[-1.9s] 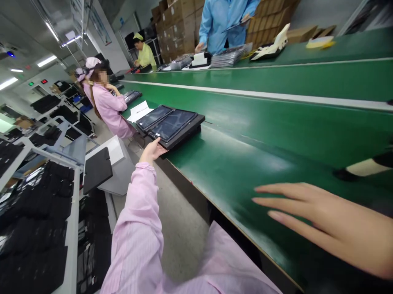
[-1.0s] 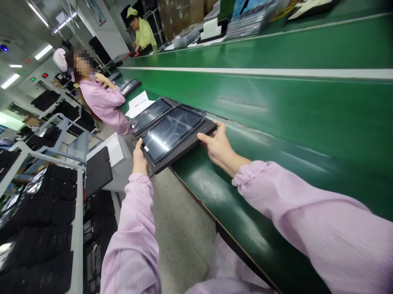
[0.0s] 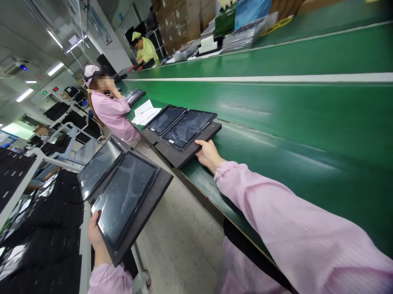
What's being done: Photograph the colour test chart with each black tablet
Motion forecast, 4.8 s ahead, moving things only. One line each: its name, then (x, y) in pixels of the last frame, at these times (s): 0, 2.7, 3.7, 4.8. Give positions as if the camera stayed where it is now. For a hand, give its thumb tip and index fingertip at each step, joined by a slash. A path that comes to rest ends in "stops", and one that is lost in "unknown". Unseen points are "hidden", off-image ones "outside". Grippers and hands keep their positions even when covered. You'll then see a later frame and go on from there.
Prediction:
black foam tray with two tablets: (181, 131) (366, 214) stops
left hand: (98, 210)/(102, 209) outside unknown

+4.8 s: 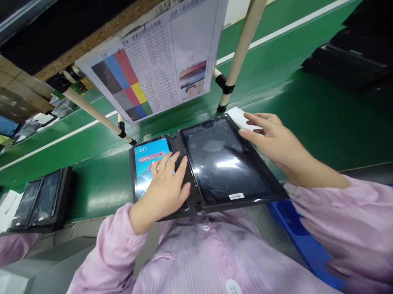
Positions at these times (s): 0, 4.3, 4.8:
left hand: (184, 182)/(186, 159) (172, 213)/(172, 201) (145, 208)/(123, 186)

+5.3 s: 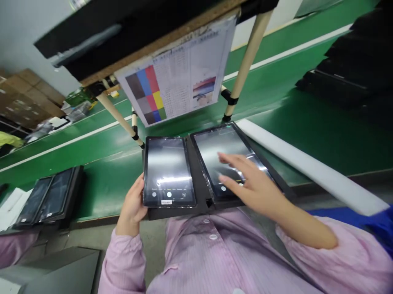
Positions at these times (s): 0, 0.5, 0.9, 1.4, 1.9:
black tablet: (168, 171) (164, 151) (173, 141) (173, 142) (173, 158)
left hand: (146, 178)/(149, 172) (140, 182)/(140, 169) (180, 183)/(139, 161) (183, 181)/(139, 161) (144, 177)/(139, 162)

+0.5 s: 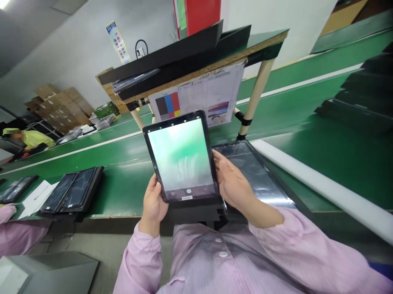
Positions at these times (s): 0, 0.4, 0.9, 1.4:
black tablet: (181, 158) (191, 150) (191, 151) (189, 164)
left hand: (160, 181)/(159, 171) (194, 188)/(159, 164) (197, 187)/(159, 164) (162, 178)/(158, 166)

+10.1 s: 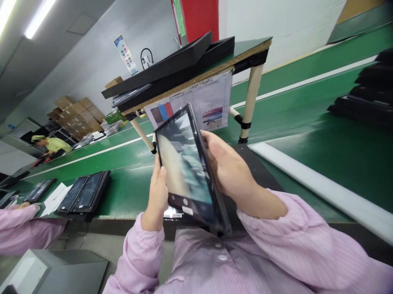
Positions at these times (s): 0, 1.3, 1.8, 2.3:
black tablet: (187, 167) (185, 153) (196, 170) (244, 180)
right hand: (203, 138)/(190, 137) (219, 142)/(202, 140) (230, 152)/(221, 122) (278, 140)/(256, 137)

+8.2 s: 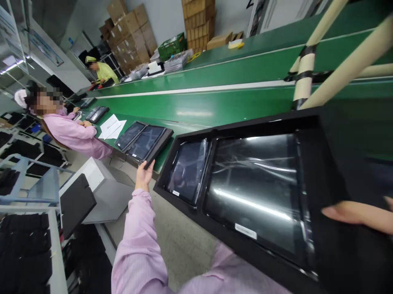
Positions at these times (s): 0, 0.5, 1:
black foam tray with two tablets: (142, 141) (162, 152) (162, 152)
left hand: (146, 161)/(145, 158) (178, 182)/(186, 187) (360, 275)/(314, 244)

